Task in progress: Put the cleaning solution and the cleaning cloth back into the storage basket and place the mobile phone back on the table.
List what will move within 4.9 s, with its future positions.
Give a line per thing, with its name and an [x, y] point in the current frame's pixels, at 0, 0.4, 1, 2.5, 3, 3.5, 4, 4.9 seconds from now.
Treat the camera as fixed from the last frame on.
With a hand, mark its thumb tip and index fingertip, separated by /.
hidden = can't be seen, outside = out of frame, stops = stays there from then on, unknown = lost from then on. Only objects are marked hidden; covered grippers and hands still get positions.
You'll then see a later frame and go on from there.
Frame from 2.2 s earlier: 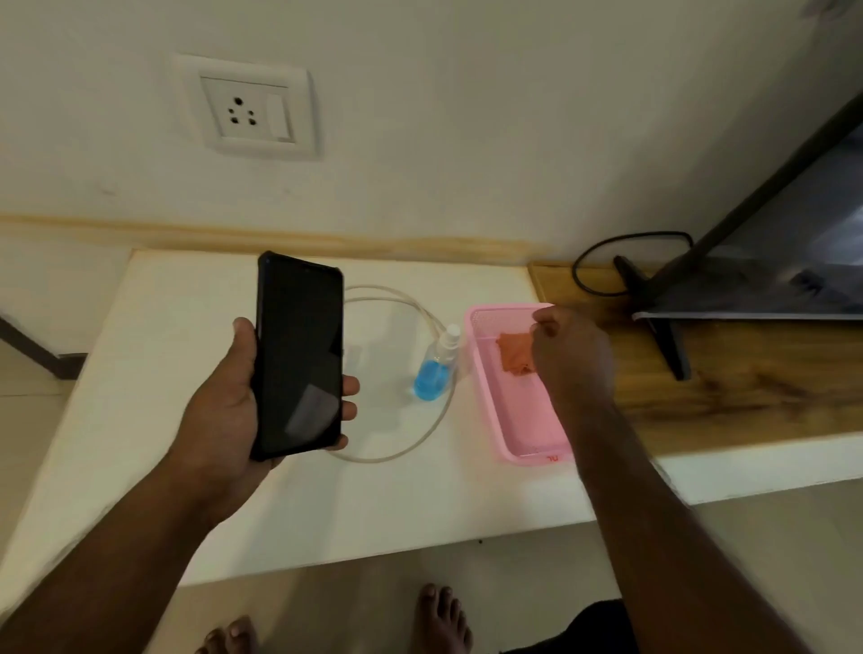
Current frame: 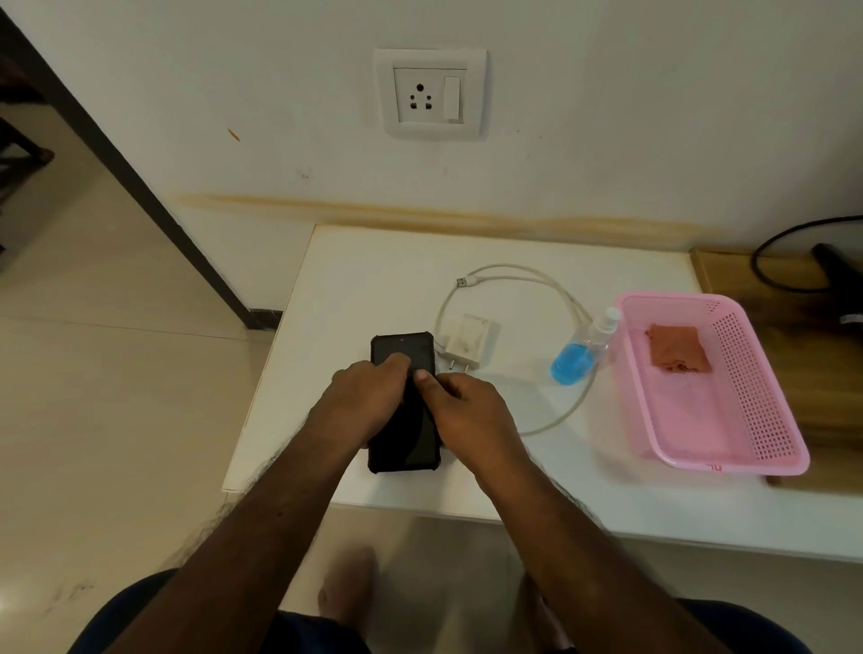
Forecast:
black mobile phone: [405, 402] [395, 401] [396, 401] [395, 384] stops
spray bottle of blue cleaner: [584, 349] [584, 349] [584, 349] [584, 349] [587, 335] [531, 342] [495, 334] [539, 309]
clear bottle cap: hidden hidden hidden hidden [702, 324] [610, 289] [549, 293] [576, 263]
left hand: [398, 358]/[394, 393] [388, 361]/[371, 379] [406, 446]/[386, 444] [610, 369]/[563, 313] [608, 349]/[575, 323] [553, 354]/[525, 310] [518, 349]/[492, 302] [547, 333]/[522, 283]
right hand: [420, 367]/[418, 397] [429, 404]/[407, 400] [424, 399]/[412, 408] [675, 390]/[677, 367] [695, 321]/[699, 299] [601, 293]/[617, 265] [548, 300]/[556, 270] [541, 303]/[554, 283]

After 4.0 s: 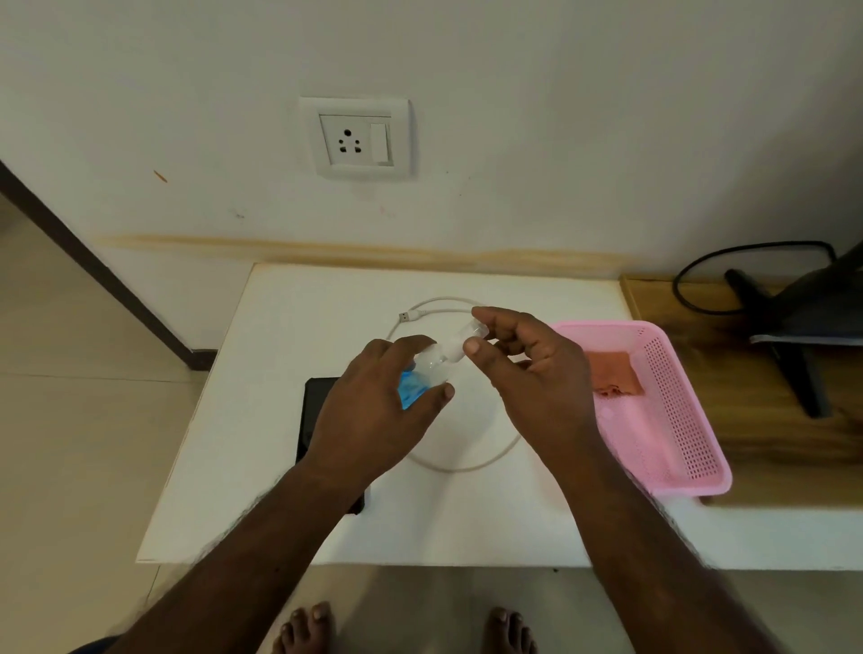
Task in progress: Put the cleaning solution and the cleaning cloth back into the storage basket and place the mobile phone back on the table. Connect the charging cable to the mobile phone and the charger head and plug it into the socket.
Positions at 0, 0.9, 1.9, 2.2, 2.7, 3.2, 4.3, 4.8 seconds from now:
black mobile phone: [317, 425] [317, 425] [317, 425] [317, 425] [317, 425] [329, 453] [307, 367] [212, 290]
spray bottle of blue cleaner: [426, 372] [459, 348] [600, 344] stops
clear bottle cap: [473, 330] [498, 300] [623, 310] stops
white charging cable: [465, 469] [465, 469] [465, 469] [465, 469] [465, 469] [465, 469] [454, 468] [364, 519]
left hand: [450, 386]/[425, 339] [475, 370]/[451, 320] [467, 414]/[434, 377] [466, 413]/[434, 378] [444, 388]/[412, 360] [381, 421]/[300, 400] [344, 376]/[268, 365] [248, 254]/[238, 289]
right hand: [472, 338]/[478, 307] [463, 342]/[475, 321] [589, 339]/[615, 317] [588, 342]/[614, 319] [634, 313]/[662, 305] [475, 380]/[493, 362] [494, 336]/[486, 321] [427, 278]/[444, 240]

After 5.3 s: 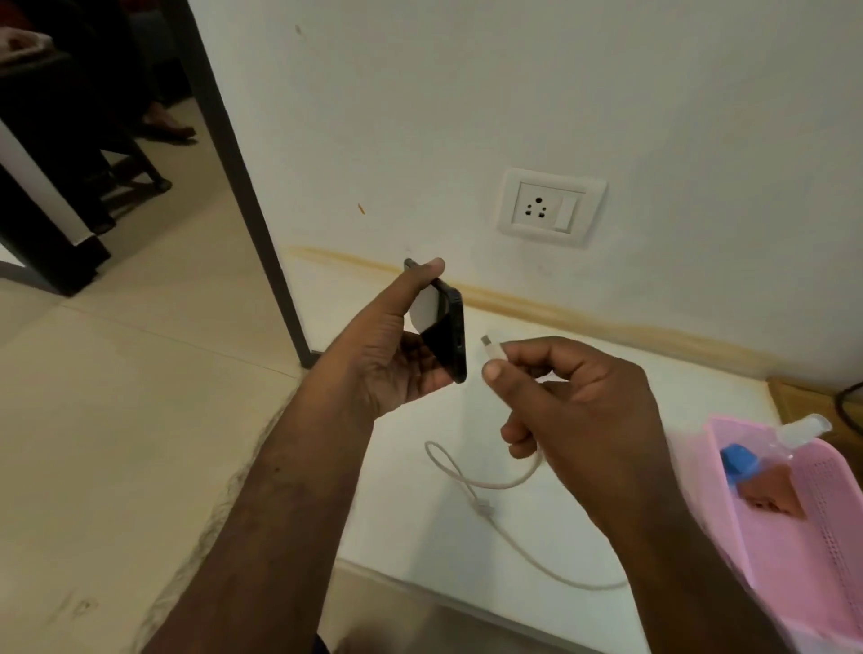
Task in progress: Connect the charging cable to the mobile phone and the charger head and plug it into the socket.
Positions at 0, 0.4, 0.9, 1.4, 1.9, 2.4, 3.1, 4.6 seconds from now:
black mobile phone: [440, 324] [445, 329] [443, 328] [445, 329] [452, 339] [400, 327] [382, 331] [446, 399]
white charging cable: [533, 560] [523, 549] [526, 557] [533, 561] [536, 564] [533, 563] [506, 577] outside
left hand: [453, 265]/[447, 314] [457, 278]/[453, 312] [460, 283]/[449, 316] [472, 294]/[448, 322] [479, 306]/[456, 332] [428, 290]/[410, 314] [420, 303]/[377, 318] [479, 423]/[419, 379]
right hand: [495, 363]/[494, 356] [483, 351]/[483, 342] [484, 362]/[486, 371] [489, 374]/[489, 387] [496, 382]/[494, 395] [548, 440]/[563, 441] [509, 579]/[493, 560] [548, 612]/[532, 563]

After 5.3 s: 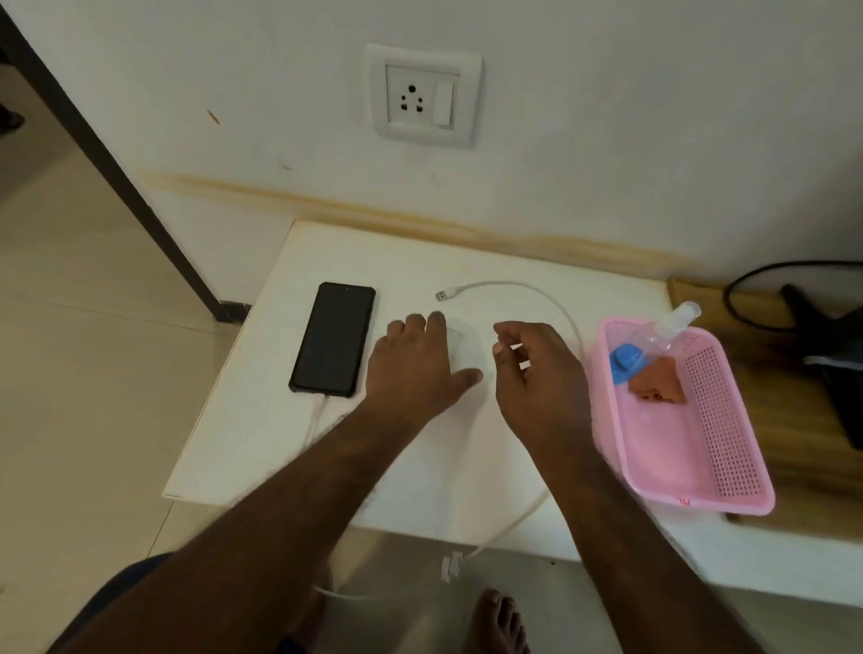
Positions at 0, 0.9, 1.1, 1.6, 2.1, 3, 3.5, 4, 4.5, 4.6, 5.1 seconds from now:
white charging cable: [458, 561] [492, 549] [511, 537] [516, 544] [533, 547] [474, 572] [477, 586] [533, 451] [512, 450] [520, 442] [440, 357]
white charger head: hidden [409, 285] [392, 264] [443, 285] [451, 289] [457, 315] [461, 323] [461, 308] [479, 308] [497, 301] [424, 146]
left hand: [478, 370]/[433, 320] [415, 315]/[398, 271] [403, 294]/[379, 248] [444, 315]/[425, 253] [439, 314]/[430, 256] [418, 325]/[447, 287] [427, 332]/[456, 296] [450, 302]/[439, 279] [450, 321]/[433, 273] [431, 315]/[409, 262] [395, 307]/[357, 260]
right hand: [503, 345]/[499, 326] [466, 300]/[459, 296] [475, 279]/[469, 279] [507, 306]/[504, 294] [525, 311]/[512, 298] [499, 339]/[487, 341] [498, 339]/[482, 343] [503, 299]/[473, 324] [492, 337]/[466, 322] [508, 328]/[489, 315] [415, 161]/[418, 167]

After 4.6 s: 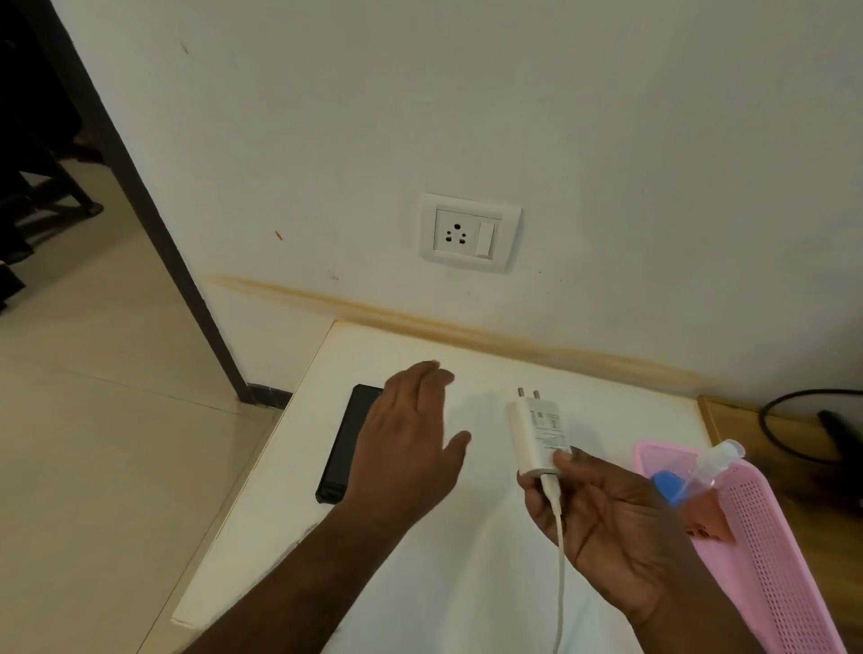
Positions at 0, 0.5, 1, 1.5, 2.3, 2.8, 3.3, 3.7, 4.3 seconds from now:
white charging cable: [561, 587] [477, 483] [464, 475] [453, 480] [447, 486] [447, 511] stops
white charger head: [539, 434] [470, 279] [455, 273] [452, 262] stops
pink plastic basket: [742, 550] [742, 550] [742, 550] [742, 550] [742, 550] [742, 550] [742, 550] [742, 550] [742, 572]
left hand: [468, 436]/[449, 381] [430, 421]/[395, 370] [418, 414]/[380, 362] [420, 413]/[378, 361] [420, 417]/[378, 366] [413, 414]/[370, 364] [413, 417]/[367, 364] [389, 389]/[352, 350] outside/[599, 544]
right hand: [555, 469]/[530, 444] [461, 293]/[462, 295] [444, 285]/[450, 285] [444, 267]/[449, 276] [443, 259]/[447, 266] [487, 245]/[495, 282] [486, 244]/[504, 281] [519, 310]/[535, 306] outside

